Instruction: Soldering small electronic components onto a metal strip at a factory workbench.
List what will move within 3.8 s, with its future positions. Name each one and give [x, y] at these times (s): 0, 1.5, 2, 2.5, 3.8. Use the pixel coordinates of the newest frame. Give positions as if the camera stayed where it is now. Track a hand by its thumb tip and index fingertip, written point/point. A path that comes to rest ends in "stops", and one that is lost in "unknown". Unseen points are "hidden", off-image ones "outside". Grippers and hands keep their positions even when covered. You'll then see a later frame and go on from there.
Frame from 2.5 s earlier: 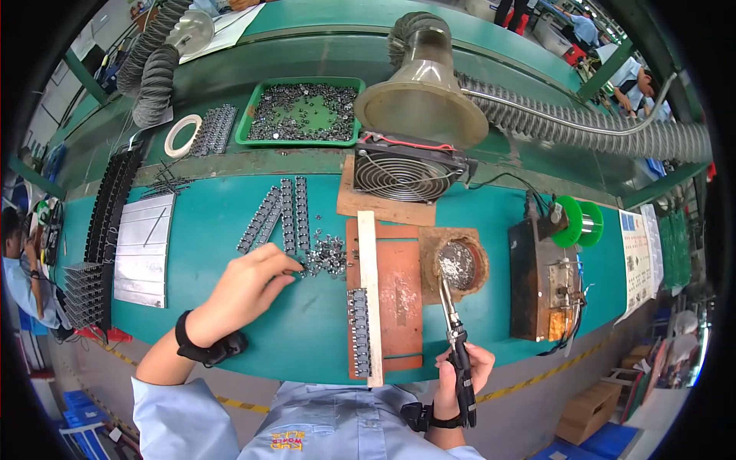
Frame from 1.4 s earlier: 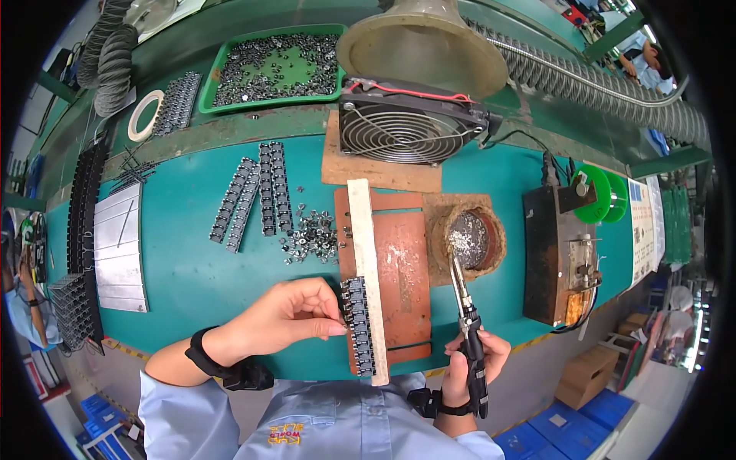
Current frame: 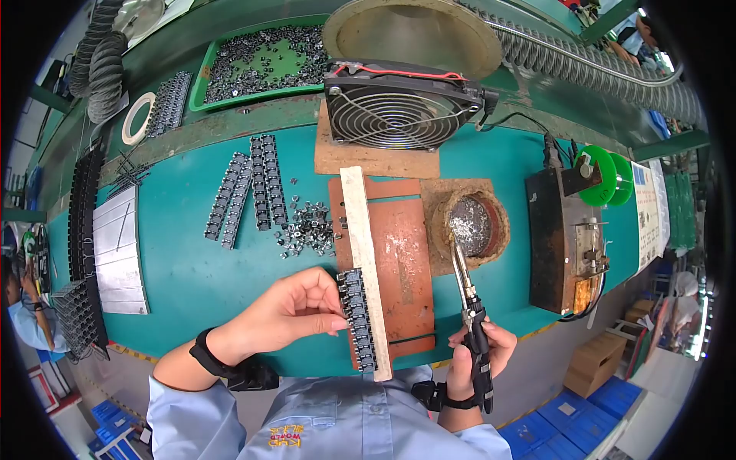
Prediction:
black-handled soldering iron: [475, 320] [424, 380] [426, 380] [430, 384] [463, 366]
left hand: [340, 323]/[335, 309] [348, 324]/[340, 310] [347, 324]/[341, 309] [347, 324]/[342, 310] [341, 326]/[342, 325]
right hand: [457, 351]/[487, 323] [417, 407]/[440, 381] [421, 409]/[443, 382] [424, 412]/[446, 383] [464, 392]/[491, 358]

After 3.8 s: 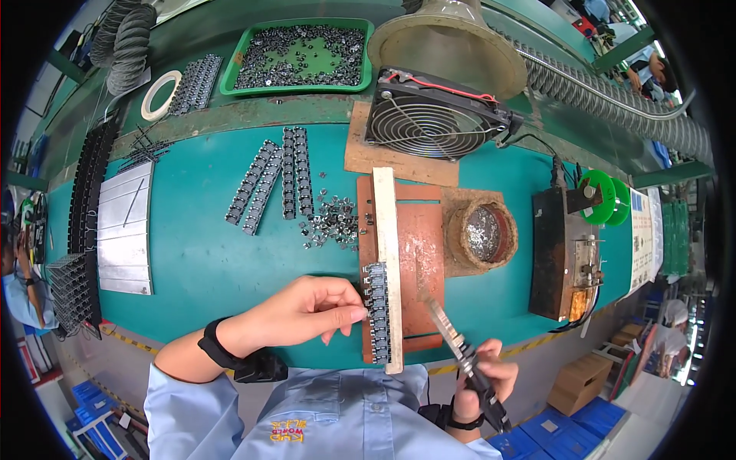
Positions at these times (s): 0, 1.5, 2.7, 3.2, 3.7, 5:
black-handled soldering iron: [469, 362] [434, 375] [448, 373] [455, 359] [429, 323] [437, 379]
right hand: [470, 386]/[495, 357] [428, 404]/[449, 378] [439, 403]/[465, 376] [437, 392]/[466, 367] [392, 353]/[397, 343] [428, 409]/[450, 376]

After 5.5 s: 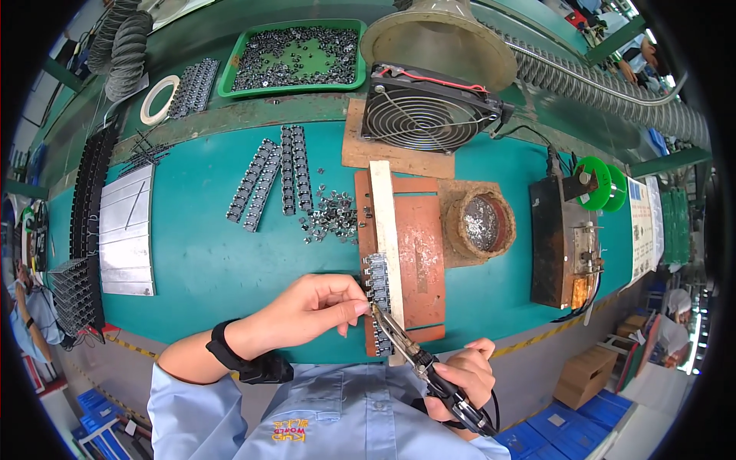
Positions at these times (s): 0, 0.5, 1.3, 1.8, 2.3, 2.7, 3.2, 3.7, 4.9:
black-handled soldering iron: [428, 368] [428, 368] [480, 302] [480, 300] [483, 300] [481, 303] [477, 298] [477, 300] [477, 318]
small electronic component: hidden hidden hidden hidden [313, 243] [354, 324] [360, 317] [365, 317] [368, 314]
left hand: [365, 307]/[363, 316] [364, 308]/[362, 316] [362, 309]/[365, 313] [300, 249]/[301, 241] [299, 254]/[301, 245] [343, 324]/[348, 321] [351, 314]/[353, 299] [357, 313]/[356, 299] [362, 315]/[365, 318]
right hand: [423, 394]/[439, 367] [426, 395]/[442, 369] [467, 330]/[497, 309] [476, 327]/[497, 310] [478, 324]/[501, 298] [476, 329]/[499, 298] [475, 328]/[497, 296] [473, 331]/[496, 298] [479, 348]/[494, 318]

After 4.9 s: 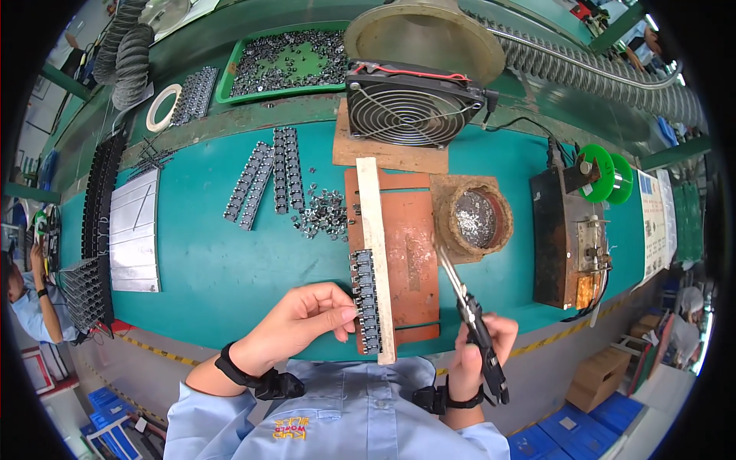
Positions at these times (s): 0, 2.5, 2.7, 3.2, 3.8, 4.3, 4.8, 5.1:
black-handled soldering iron: [471, 317] [436, 371] [463, 334] [454, 301] stops
right hand: [471, 349]/[491, 318] [430, 398]/[454, 369] [454, 376]/[477, 341] [451, 334]/[472, 304] [450, 334]/[471, 305] [449, 334]/[471, 306] stops

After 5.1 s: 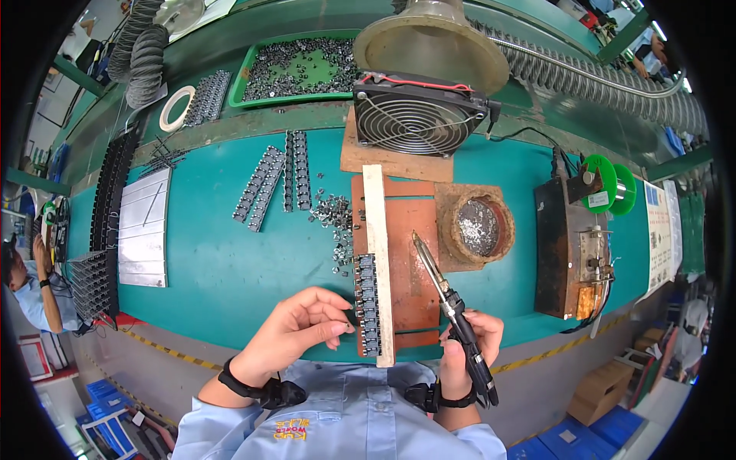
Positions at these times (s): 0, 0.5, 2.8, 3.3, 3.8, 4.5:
black-handled soldering iron: [454, 310] [454, 310] [424, 386] [430, 387] [425, 387] [498, 318]
left hand: [342, 326]/[345, 314] [352, 326]/[353, 307] [357, 326]/[359, 330] unknown
right hand: [444, 343]/[471, 316] [446, 345]/[471, 316] [419, 414]/[439, 390] [421, 413]/[443, 391] [420, 414]/[439, 393] [480, 338]/[510, 320]

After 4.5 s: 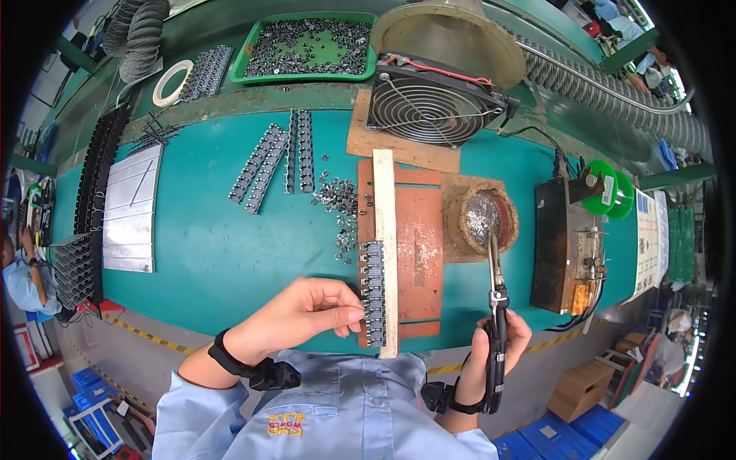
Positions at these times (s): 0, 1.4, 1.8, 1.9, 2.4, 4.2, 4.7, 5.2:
black-handled soldering iron: [498, 310] [478, 306] [480, 308] [480, 307] [479, 306] [430, 381] [429, 383] [489, 347]
small electronic component: hidden [343, 320] [358, 322] [359, 323] stops
right hand: [480, 330]/[509, 313] [467, 333]/[490, 308] [468, 334]/[491, 308] [468, 333]/[490, 308] [467, 333]/[491, 308] [424, 406]/[446, 383] [426, 409]/[446, 385] [462, 380]/[489, 350]

